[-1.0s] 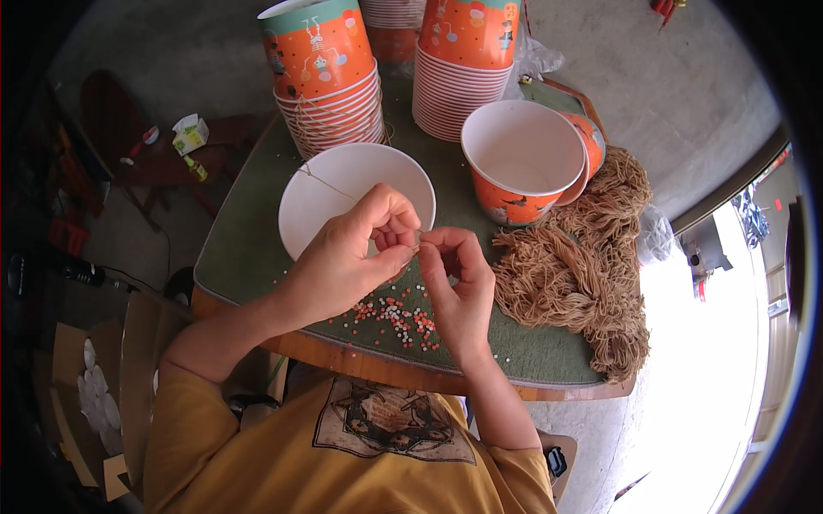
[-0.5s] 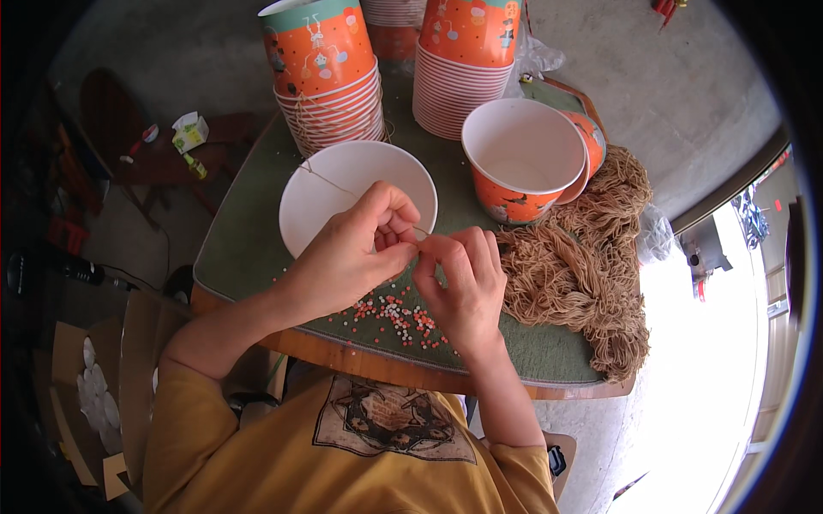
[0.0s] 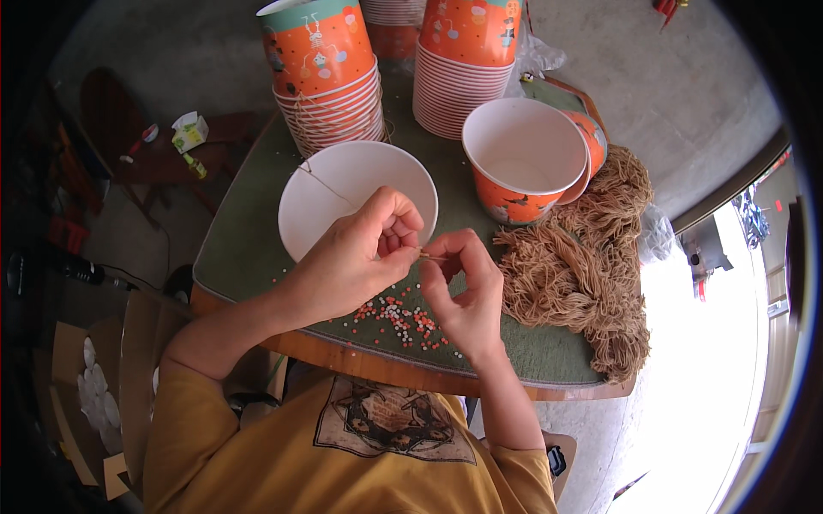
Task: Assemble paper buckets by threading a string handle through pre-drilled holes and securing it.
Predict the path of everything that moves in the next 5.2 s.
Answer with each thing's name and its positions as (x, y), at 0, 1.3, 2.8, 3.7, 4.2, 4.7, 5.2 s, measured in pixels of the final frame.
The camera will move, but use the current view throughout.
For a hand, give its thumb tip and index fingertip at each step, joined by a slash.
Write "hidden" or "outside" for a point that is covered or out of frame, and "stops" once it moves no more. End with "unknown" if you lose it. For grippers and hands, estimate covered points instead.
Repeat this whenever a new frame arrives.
orange paper bucket with teal base: (356, 200) (351, 201) (395, 192) (351, 125) outside (323, 40) (319, 41)
tan string handle: (350, 202) (346, 201) (400, 239) hidden hidden hidden hidden
left hand: (412, 254)/(409, 230) (396, 261)/(400, 255) (357, 248)/(353, 254) (294, 140)/(254, 60) (273, 43)/(263, 3) (290, 76)/(281, 45) (341, 142)/(344, 128)
right hand: (430, 259)/(434, 257) (412, 293)/(415, 290) (362, 324)/(369, 323) (441, 22)/(428, 36) outside (376, 30)/(375, 42) (484, 163)/(503, 152)

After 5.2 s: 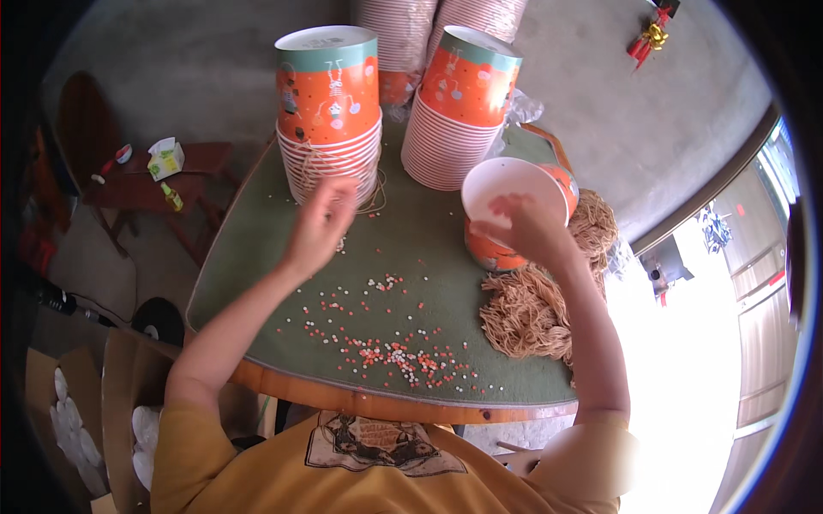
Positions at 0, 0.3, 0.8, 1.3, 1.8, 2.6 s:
orange paper bucket with teal base: (511, 212) (485, 227) (439, 244) (431, 243) (422, 240) (405, 241)
left hand: (347, 196)/(349, 181) (440, 236)/(461, 219) (407, 257)/(414, 249) (403, 266)/(412, 255) (372, 258)/(384, 251) (415, 283)/(410, 273)
right hand: (478, 219)/(492, 207) (495, 258)/(493, 247) (489, 268)/(484, 259) (508, 263)/(501, 249) (474, 292)/(466, 272) (449, 334)/(443, 316)

